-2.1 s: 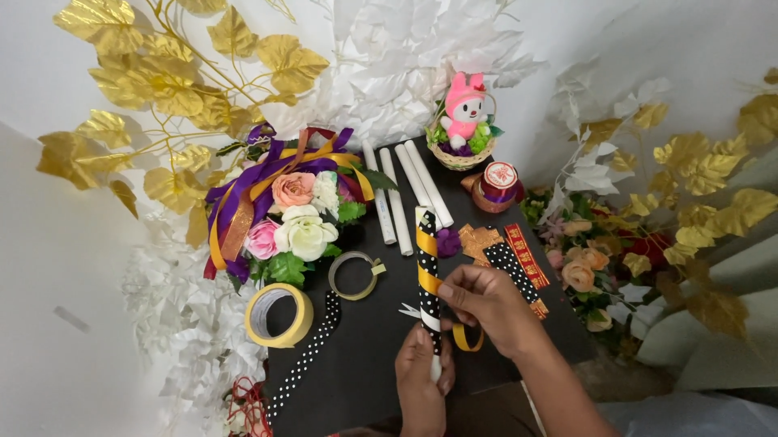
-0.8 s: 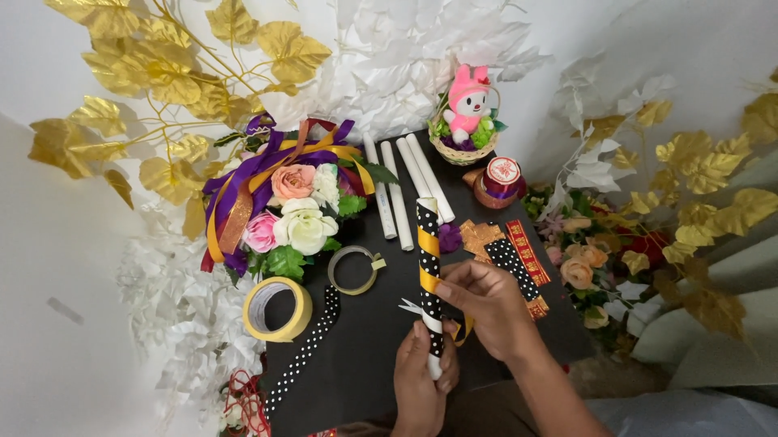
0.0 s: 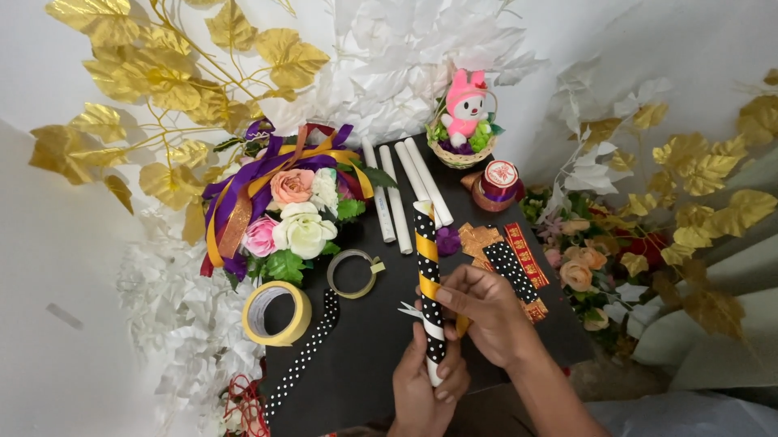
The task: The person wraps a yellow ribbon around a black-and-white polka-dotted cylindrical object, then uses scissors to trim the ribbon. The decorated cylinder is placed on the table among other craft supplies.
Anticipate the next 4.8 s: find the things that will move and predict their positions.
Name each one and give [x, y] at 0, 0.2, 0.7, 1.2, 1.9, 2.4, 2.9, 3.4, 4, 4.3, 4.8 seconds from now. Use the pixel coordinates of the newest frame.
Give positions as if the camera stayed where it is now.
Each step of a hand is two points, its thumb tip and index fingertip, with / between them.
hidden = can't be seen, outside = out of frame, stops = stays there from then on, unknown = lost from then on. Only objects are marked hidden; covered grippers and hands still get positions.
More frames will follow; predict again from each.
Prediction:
white tube wrapped in black polka-dot ribbon: [430, 291] [428, 289] [420, 288] [422, 287] [399, 316] [396, 319] [396, 317] [400, 319] [396, 316] [389, 322] [392, 322]
yellow satin ribbon: [429, 286] [428, 287] [420, 286] [422, 289] [403, 322] [405, 325] [405, 323] [406, 323] [402, 325] [397, 329] [398, 331]
left hand: [416, 325]/[456, 335] [417, 319]/[456, 369] [414, 325]/[447, 334] [417, 321]/[446, 332] [363, 255]/[389, 238] [361, 257]/[388, 243] [369, 258]/[381, 243] [366, 258]/[385, 242] [362, 261]/[389, 247] [346, 260]/[379, 257] [346, 259]/[386, 253]
right hand: [438, 292]/[450, 297] [435, 293]/[446, 294] [431, 295]/[439, 291] [429, 296]/[438, 296] [407, 324]/[417, 329] [412, 326]/[418, 327] [416, 325]/[422, 331] [416, 325]/[420, 324] [406, 323]/[414, 329] [403, 328]/[405, 330] [404, 330]/[411, 332]

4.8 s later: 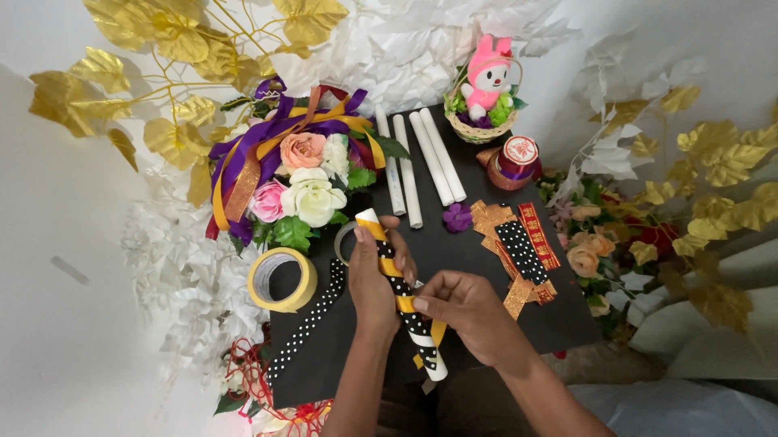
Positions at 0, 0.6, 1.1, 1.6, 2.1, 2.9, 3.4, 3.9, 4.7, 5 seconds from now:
white tube wrapped in black polka-dot ribbon: [402, 294] [397, 297] [402, 288] [404, 286] [428, 251] [433, 234] [434, 230] [440, 233] stops
yellow satin ribbon: [407, 303] [403, 304] [408, 298] [409, 296] [430, 264] [433, 255] [436, 252] [439, 254] [445, 258] [444, 259]
left hand: [359, 227]/[399, 224] [351, 223]/[394, 221] [355, 224]/[402, 214] [365, 220]/[390, 201] [380, 244]/[405, 223] [427, 290]/[437, 291] [428, 288]/[443, 293] [432, 290]/[453, 301] [434, 291]/[459, 305] [434, 292]/[460, 304]
right hand: [413, 303]/[420, 305] [413, 304]/[416, 309] [419, 297]/[425, 299] [419, 296]/[423, 299] [433, 272]/[438, 272] [441, 267]/[442, 272] [447, 262]/[448, 270] [448, 267]/[449, 269] [455, 273]/[457, 273] [456, 269]/[458, 271]

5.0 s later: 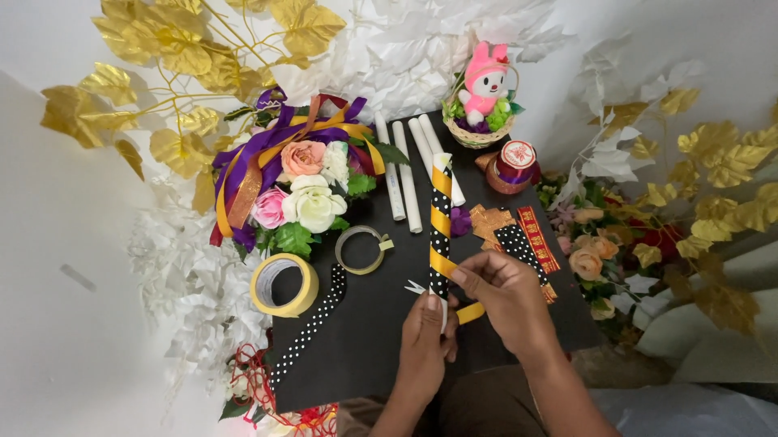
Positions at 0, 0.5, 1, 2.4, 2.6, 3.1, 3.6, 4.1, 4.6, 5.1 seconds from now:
yellow satin ribbon: [442, 263] [447, 268] [448, 260] [449, 262] [447, 262] [448, 267] [450, 265] [446, 262] [448, 247] [452, 246]
left hand: [432, 296]/[459, 308] [434, 298]/[466, 319] [449, 304]/[456, 318] [448, 305]/[455, 316] [446, 303]/[461, 314] [443, 303]/[464, 320] [440, 301]/[458, 321] [440, 300]/[458, 318] [437, 304]/[465, 317] [439, 304]/[458, 332]
right hand: [454, 274]/[457, 275] [454, 278]/[442, 276] [453, 266]/[442, 263] [454, 272]/[447, 273] [453, 275]/[443, 269] [453, 280]/[444, 280] [453, 279]/[447, 280] [449, 281]/[439, 275] [450, 285]/[442, 286] [452, 285]/[450, 294]

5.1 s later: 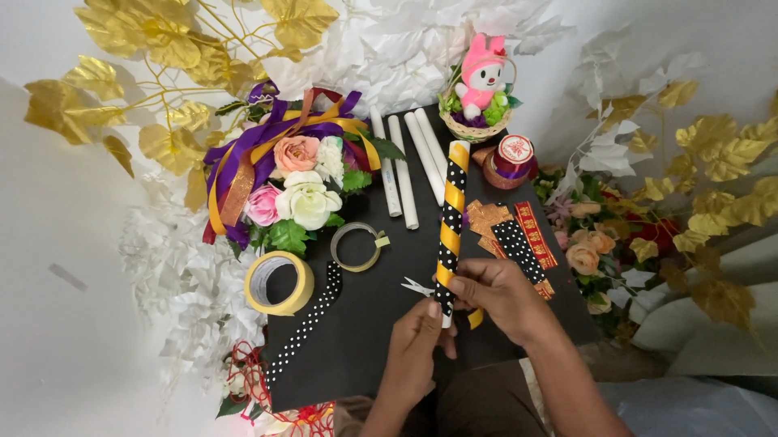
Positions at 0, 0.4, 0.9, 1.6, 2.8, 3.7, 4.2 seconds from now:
white tube wrapped in black polka-dot ribbon: [450, 234] [449, 232] [442, 230] [443, 236] [437, 232] [436, 236] [399, 252]
yellow satin ribbon: [449, 243] [448, 240] [442, 241] [443, 246] [437, 246] [437, 250] [406, 268]
left hand: [436, 302]/[455, 330] [444, 303]/[454, 316] [441, 302]/[452, 322] [438, 308]/[461, 325] [438, 304]/[459, 315] [425, 300]/[447, 329] [420, 277]/[422, 291]
right hand: [449, 283]/[446, 292] [448, 285]/[436, 283] [450, 285]/[449, 281] [448, 288]/[449, 304] [448, 290]/[436, 287] [447, 290]/[447, 302] [430, 302]/[421, 302]

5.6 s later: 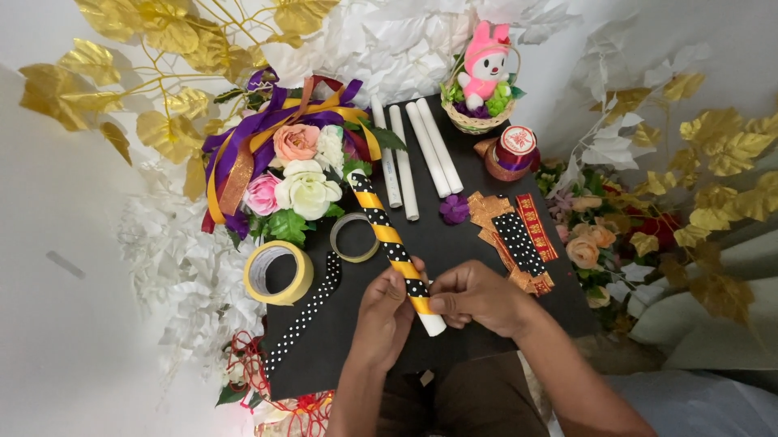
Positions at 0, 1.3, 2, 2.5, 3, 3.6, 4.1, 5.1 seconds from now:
white tube wrapped in black polka-dot ribbon: [396, 252] [391, 281] [379, 312] [380, 318] [377, 316] [379, 313] [387, 313] [394, 326]
yellow satin ribbon: [405, 268] [361, 248] [445, 319] [447, 321] [435, 309] [409, 293] [412, 289] [395, 313]
left hand: [400, 273]/[423, 267] [435, 335]/[438, 280] [443, 335]/[425, 319] [448, 336]/[436, 312] [439, 321]/[442, 295] [420, 303]/[421, 274] [425, 297]/[419, 269] [387, 279]/[406, 280]
right hand: [429, 304]/[436, 314] [430, 319]/[458, 328] [449, 313]/[444, 307] [447, 304]/[443, 303] [443, 295]/[439, 295] [462, 279]/[445, 268] [442, 285]/[441, 289] [456, 267]/[451, 276]

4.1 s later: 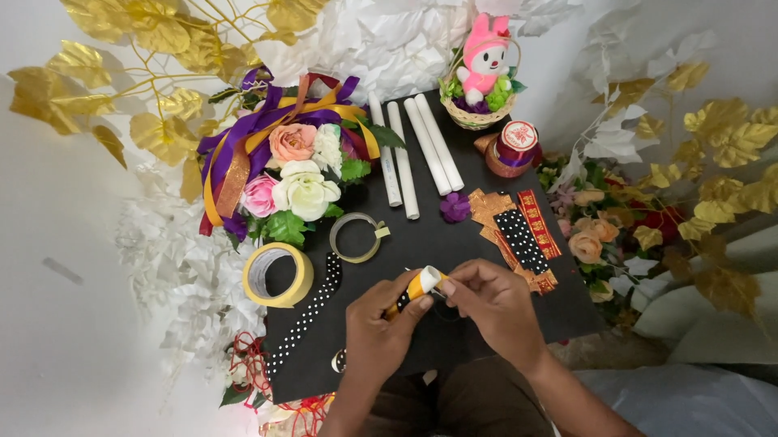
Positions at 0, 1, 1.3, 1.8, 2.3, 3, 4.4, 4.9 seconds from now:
white tube wrapped in black polka-dot ribbon: [389, 316] [396, 328] [389, 305] [377, 286] [378, 282] [380, 283] [414, 317] [414, 294]
yellow satin ribbon: [415, 290] [398, 315] [392, 310] [382, 297] [384, 295] [386, 295] [418, 288] [417, 271]
left hand: [427, 299]/[421, 270] [389, 281]/[408, 281] [357, 252]/[381, 244] [333, 236]/[355, 221] [335, 236]/[349, 225] [339, 238]/[350, 229] [414, 276]/[435, 294] [433, 276]/[415, 245]
right hand: [445, 286]/[443, 289] [459, 267]/[454, 277] [426, 302]/[419, 306] [419, 311]/[399, 340] [415, 324]/[402, 337] [417, 322]/[406, 337] [445, 257]/[437, 258] [439, 264]/[438, 249]

